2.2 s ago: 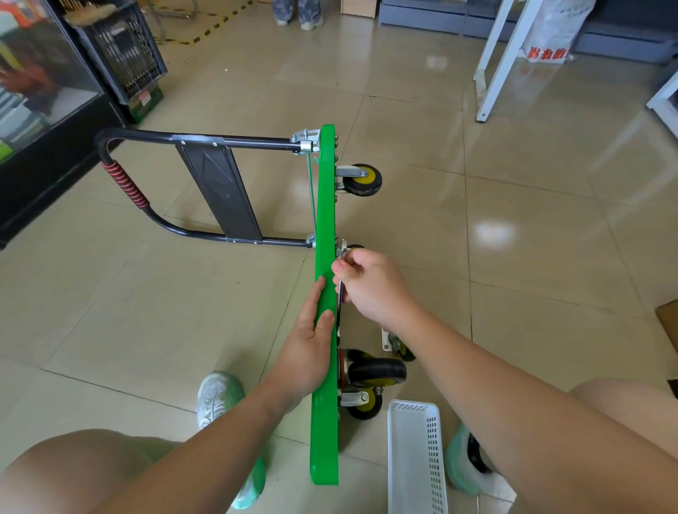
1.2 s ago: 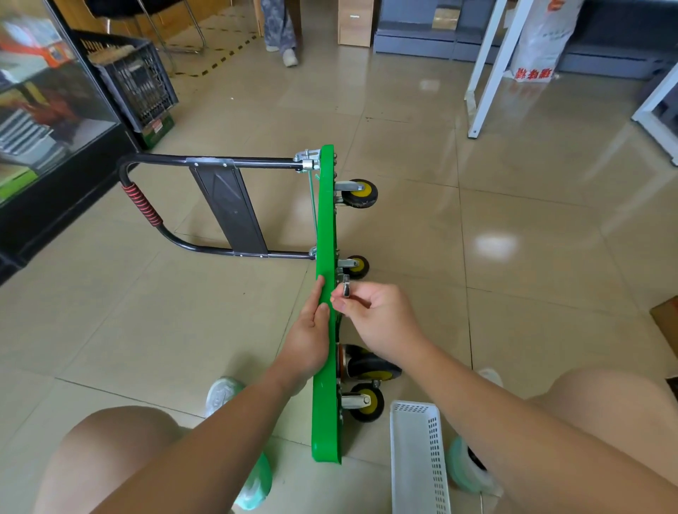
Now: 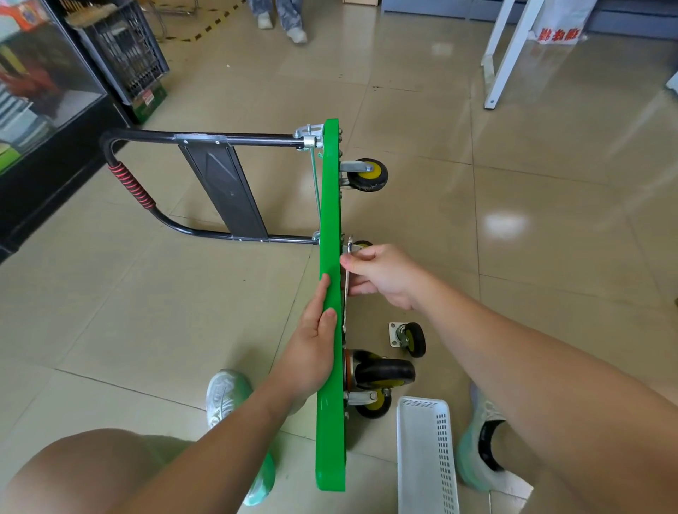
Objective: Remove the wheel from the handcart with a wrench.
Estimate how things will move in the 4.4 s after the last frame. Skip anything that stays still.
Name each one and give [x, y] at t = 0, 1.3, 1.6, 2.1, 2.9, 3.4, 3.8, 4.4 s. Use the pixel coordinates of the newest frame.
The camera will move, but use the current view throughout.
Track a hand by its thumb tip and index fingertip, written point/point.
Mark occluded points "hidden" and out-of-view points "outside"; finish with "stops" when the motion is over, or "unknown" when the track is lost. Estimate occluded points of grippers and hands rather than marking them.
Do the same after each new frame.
silver wrench: [347, 283] [354, 303] [365, 295] [354, 278] [347, 287] [354, 291] [357, 302] [355, 280]
right hand: [339, 262]/[338, 264] [346, 293]/[343, 281] [364, 276]/[361, 269] [350, 255]/[348, 257] [341, 267]/[340, 271] [352, 272]/[348, 265] [350, 300]/[346, 289] [352, 251]/[349, 251]

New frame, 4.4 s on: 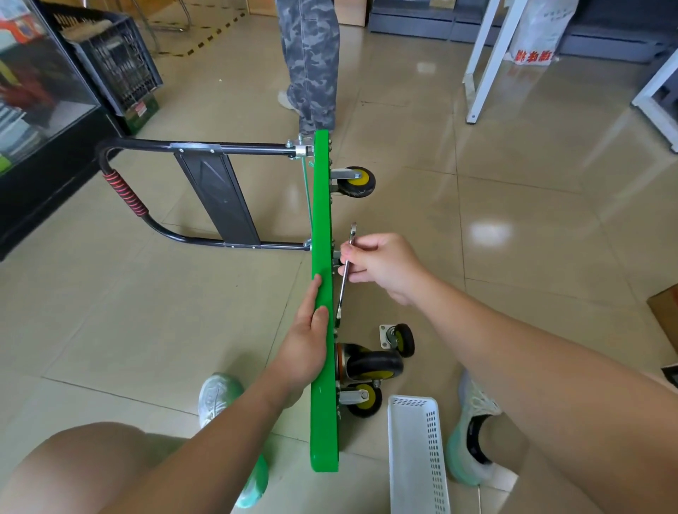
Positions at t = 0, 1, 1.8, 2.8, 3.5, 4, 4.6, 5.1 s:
silver wrench: [345, 276] [341, 288] [349, 301] [340, 289] [339, 291] [339, 297] [353, 289] [343, 284]
right hand: [342, 249]/[339, 249] [336, 269]/[335, 269] [349, 285]/[344, 280] [335, 267]/[332, 269] [333, 272]/[331, 273] [332, 287]/[328, 278] [353, 269]/[350, 260] [338, 260]/[336, 261]

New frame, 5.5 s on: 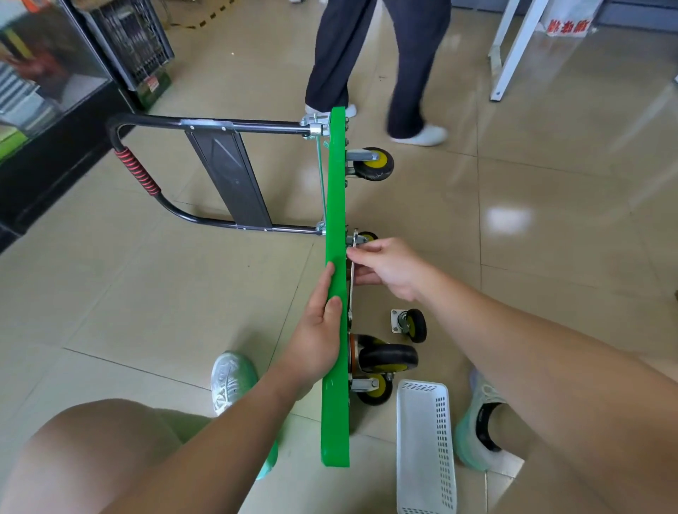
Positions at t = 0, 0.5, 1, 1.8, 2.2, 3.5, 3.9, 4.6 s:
silver wrench: [353, 278] [356, 275] [357, 277] [360, 262] [373, 271] [354, 272] [360, 277] [360, 289]
right hand: [346, 256]/[343, 259] [351, 257]/[347, 251] [350, 277]/[345, 265] [356, 240]/[353, 232] [376, 246]/[370, 244] [350, 252]/[346, 251] [359, 260]/[356, 251] [354, 288]/[352, 272]

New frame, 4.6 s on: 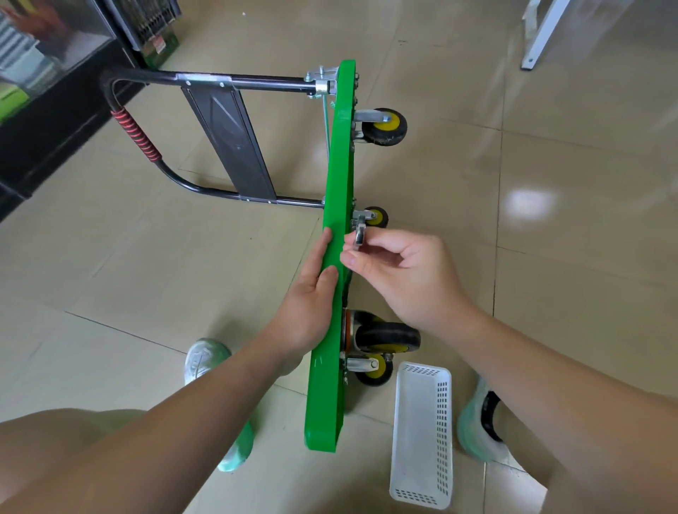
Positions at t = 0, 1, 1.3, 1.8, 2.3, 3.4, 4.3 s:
silver wrench: [354, 256] [358, 239] [353, 244] [356, 241] [355, 265] [354, 238] [355, 241]
right hand: [347, 256]/[344, 237] [355, 210]/[352, 212] [348, 219]/[344, 222] [356, 221]/[352, 212] [351, 275]/[346, 251] [350, 214]/[346, 215] [352, 223]/[351, 214]

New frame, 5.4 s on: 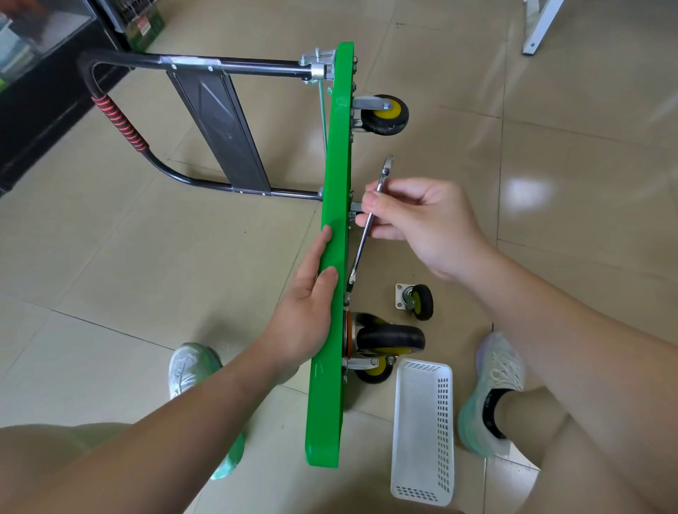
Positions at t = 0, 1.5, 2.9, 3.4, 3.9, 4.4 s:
silver wrench: [369, 224] [354, 277] [358, 239] [354, 272] [374, 242] [362, 230]
right hand: [366, 199]/[365, 189] [341, 295]/[342, 267] [353, 220]/[352, 213] [344, 290]/[345, 268] [369, 241]/[369, 224] [359, 206]/[356, 198]

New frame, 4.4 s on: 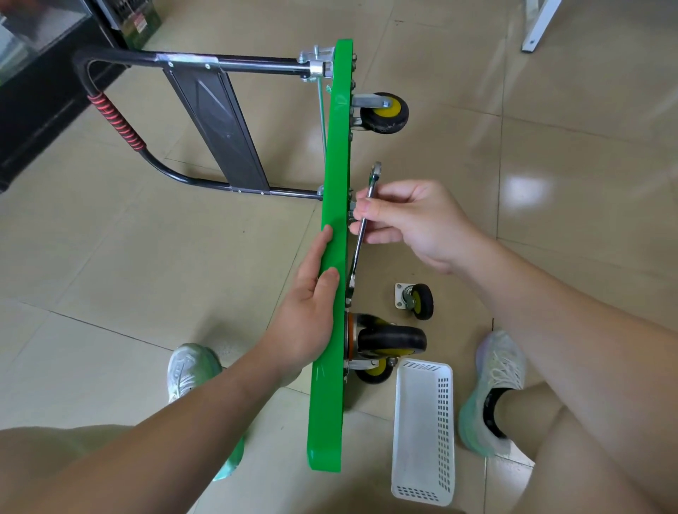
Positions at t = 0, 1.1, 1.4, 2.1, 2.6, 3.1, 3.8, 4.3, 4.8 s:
silver wrench: [362, 230] [367, 240] [367, 276] [362, 252] [355, 250] [355, 253] [358, 256] stops
right hand: [360, 206]/[357, 197] [366, 223]/[363, 211] [363, 296]/[361, 269] [360, 234]/[358, 223] [348, 237]/[345, 233] [344, 245]/[347, 239] [350, 251]/[342, 243] [349, 253]/[341, 247] [346, 258]/[337, 257]

